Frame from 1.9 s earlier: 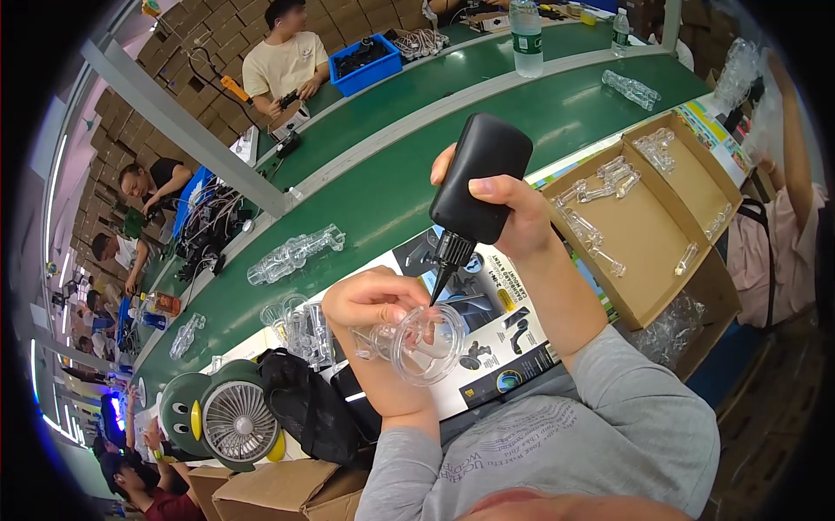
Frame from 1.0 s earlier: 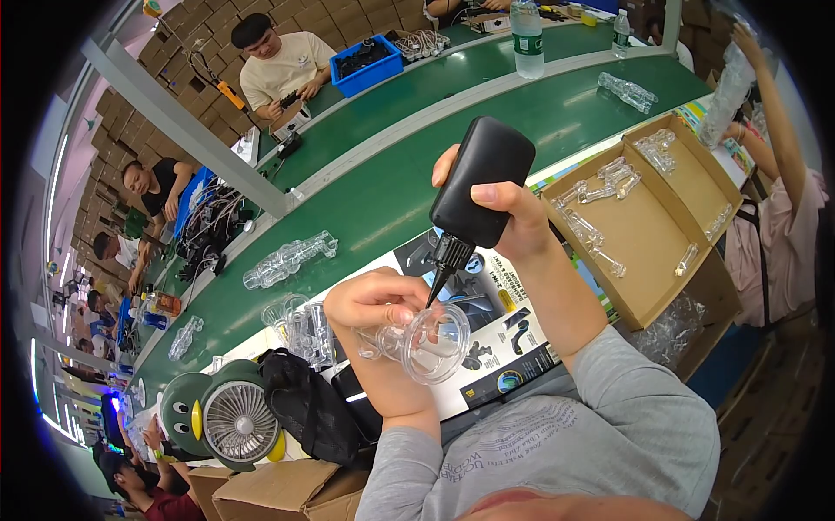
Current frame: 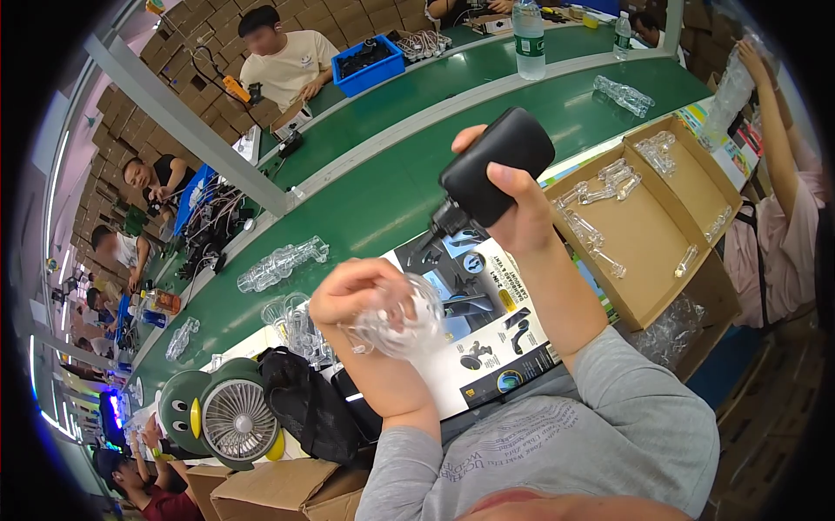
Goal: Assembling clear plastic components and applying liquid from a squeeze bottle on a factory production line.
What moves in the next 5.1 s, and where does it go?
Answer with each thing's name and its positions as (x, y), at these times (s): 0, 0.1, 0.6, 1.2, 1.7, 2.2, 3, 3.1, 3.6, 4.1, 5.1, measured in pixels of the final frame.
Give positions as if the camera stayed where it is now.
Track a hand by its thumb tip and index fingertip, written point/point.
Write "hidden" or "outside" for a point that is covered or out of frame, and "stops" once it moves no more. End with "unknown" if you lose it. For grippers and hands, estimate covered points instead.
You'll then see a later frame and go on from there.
black squeeze bottle: (492, 172) (480, 163) (385, 285) (396, 281) stops
clear plastic flared leg piece: (395, 320) (350, 299) (291, 236) (319, 224) (387, 202) (412, 167) (640, 91) (634, 92) (598, 98) (420, 97) (394, 246)
clear plastic figure body with arms: (622, 95) (622, 95) (622, 95) (622, 95) (622, 95) (622, 95) (622, 95) (622, 95) (589, 87) (329, 105) (270, 282)
left hand: (372, 298)/(403, 289) (325, 287)/(347, 257) (262, 238)/(272, 213) (294, 226)/(287, 211) (371, 209)/(343, 192) (315, 216)/(299, 199) (331, 211)/(319, 190) (331, 214)/(318, 192) (351, 213)/(344, 191) (334, 194)/(365, 173) (218, 304)/(223, 265)
right hand: (494, 168)/(470, 138) (467, 165)/(457, 133) (392, 277)/(370, 278) (403, 263)/(374, 255) (391, 250)/(375, 195) (393, 210)/(385, 176) (618, 88)/(622, 95) (613, 87)/(616, 93) (579, 92)/(582, 97) (412, 133)/(406, 111) (423, 293)/(385, 207)

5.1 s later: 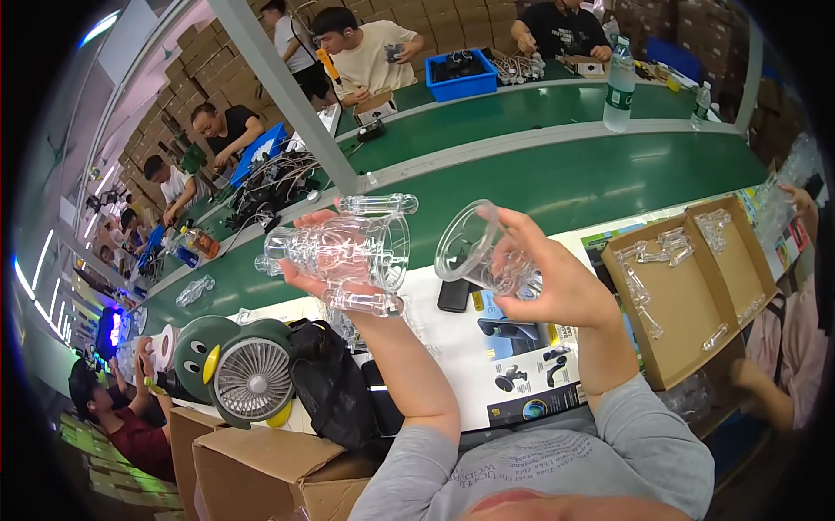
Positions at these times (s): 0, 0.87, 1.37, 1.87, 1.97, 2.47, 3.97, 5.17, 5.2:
clear plastic flared leg piece: (488, 254) (474, 289) (475, 298) (475, 302) (474, 302) (474, 300) (443, 359) (450, 378) (451, 375)
clear plastic figure body with arms: (342, 254) (355, 270) (354, 275) (352, 280) (351, 280) hidden (329, 389) (343, 434) (342, 432)
left hand: (283, 259)/(299, 223) (285, 291)/(301, 228) (285, 291)/(302, 223) (289, 301)/(300, 227) (287, 302)/(296, 229) unknown
right hand: (502, 304)/(489, 216) (502, 324)/(471, 251) (499, 331)/(465, 259) (501, 336)/(462, 267) (501, 336)/(462, 266) (502, 335)/(464, 266) (464, 352)/(441, 320) (461, 373)/(435, 347) (461, 369)/(436, 341)

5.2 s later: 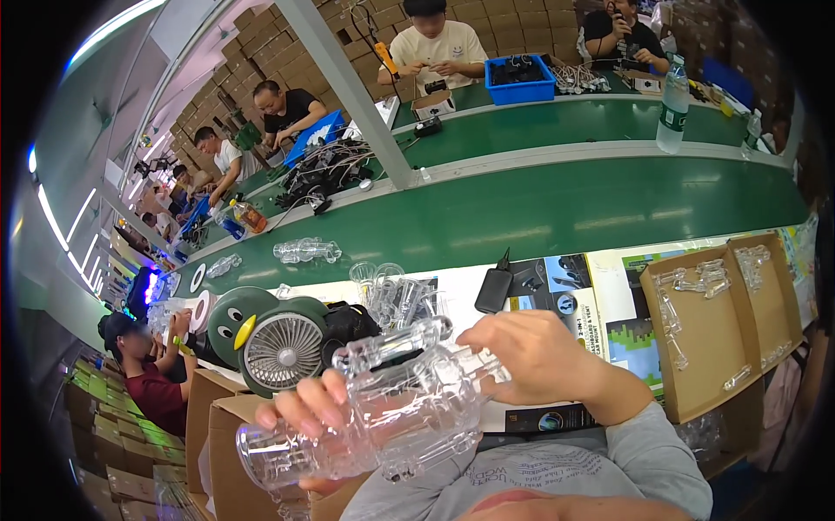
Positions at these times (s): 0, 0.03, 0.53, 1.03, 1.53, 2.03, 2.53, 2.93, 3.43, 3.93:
clear plastic flared leg piece: (475, 375) (476, 373) (466, 373) (468, 389) (469, 378) (529, 258) (535, 197) (485, 200) (520, 204) (518, 195)
clear plastic figure body with arms: (363, 414) (362, 412) (360, 410) (370, 438) (365, 430) (424, 248) (433, 196) (411, 209) (408, 199) (398, 201)
left hand: (314, 498)/(258, 419) (313, 495)/(258, 413) (297, 487)/(253, 394) outside/(262, 446) (324, 514)/(263, 430) (373, 246)/(381, 196) (431, 192)/(429, 182) (417, 206)/(402, 207) (423, 193)/(407, 180) (393, 201)/(404, 185)
right hand: (486, 373)/(466, 344) (487, 369)/(468, 338) (477, 364)/(456, 341) (482, 369)/(459, 357) (487, 363)/(464, 346) (531, 278)/(534, 238) (558, 242)/(561, 190) (555, 250)/(553, 203) (553, 235)/(554, 188) (568, 200)/(560, 172)

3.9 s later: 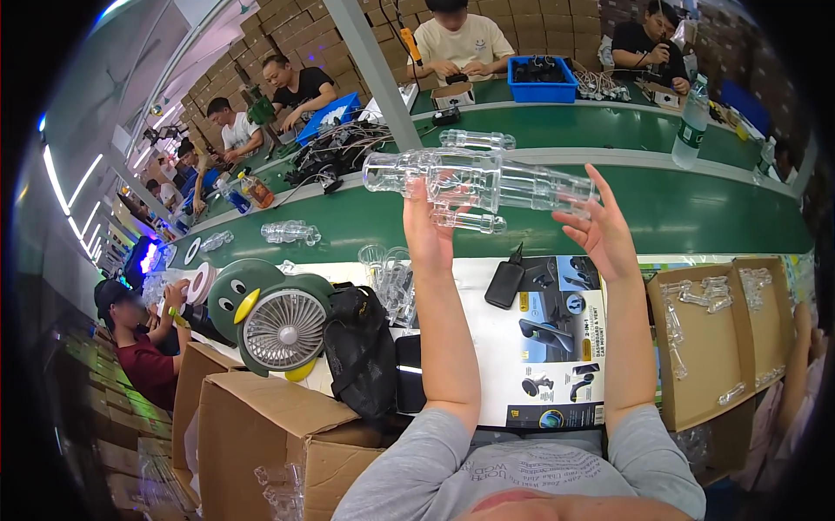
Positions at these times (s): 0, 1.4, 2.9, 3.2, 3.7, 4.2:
clear plastic flared leg piece: (545, 189) (554, 218) (537, 209) (519, 207) stops
clear plastic figure body with arms: (437, 178) (494, 212) (478, 216) stops
left hand: (416, 183)/(428, 168) (430, 186)/(392, 170) (424, 189)/(415, 169) (413, 195)/(426, 189) (411, 196)/(423, 190) (424, 192)/(437, 186)
right hand: (591, 200)/(583, 172) (589, 214)/(593, 215) (575, 227)/(582, 205) (592, 219)/(587, 216) (585, 220)/(580, 219) (583, 221)/(578, 221)

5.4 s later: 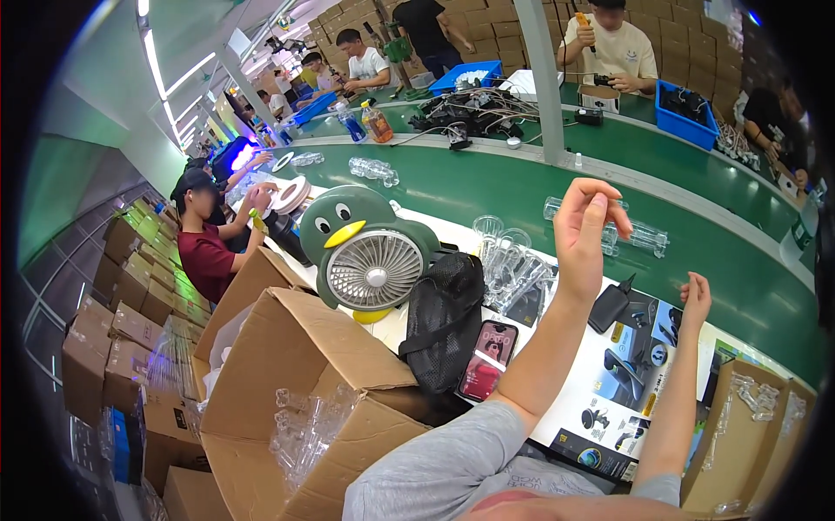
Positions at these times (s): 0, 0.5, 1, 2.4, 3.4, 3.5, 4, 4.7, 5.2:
black squeeze bottle: (609, 306) (609, 306) (609, 306) (609, 306) (609, 306) (609, 306) (604, 308) (599, 306) (697, 247)
clear plastic flared leg piece: hidden hidden hidden (556, 314) (616, 261) (600, 256) (547, 237) (546, 235) (567, 235)
left hand: (600, 193)/(613, 196) (597, 193)/(612, 196) (596, 194)/(611, 197) (402, 263)/(407, 268) (624, 270)/(618, 211) (600, 245)/(593, 197) (547, 224)/(526, 173) (552, 224)/(528, 170) (577, 221)/(559, 180)

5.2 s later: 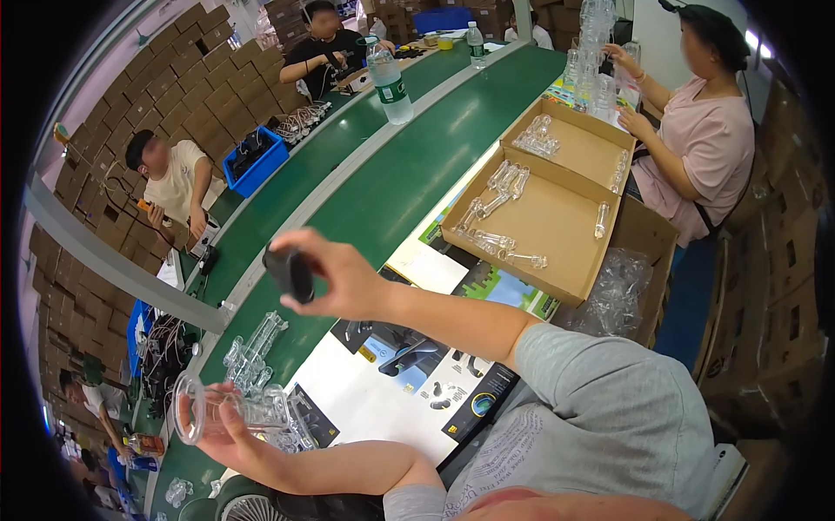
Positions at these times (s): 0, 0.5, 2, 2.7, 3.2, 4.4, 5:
black squeeze bottle: (290, 272) (357, 199) (370, 243) (381, 246) (386, 240) (385, 228) (374, 229)
clear plastic flared leg piece: (230, 412) (257, 334) (277, 325) (282, 335) (280, 338) (267, 330) (277, 331)
left hand: (215, 405)/(190, 393) (278, 318)/(238, 306) (307, 324)/(271, 302) (317, 336)/(280, 306) (314, 340)/(275, 309) (287, 341)/(243, 317) (271, 345)/(245, 317)
right hand: (297, 306)/(282, 254) (367, 181)/(357, 179) (360, 247)/(349, 202) (379, 255)/(361, 200) (385, 252)/(369, 196) (382, 231)/(369, 186) (370, 227)/(350, 195)

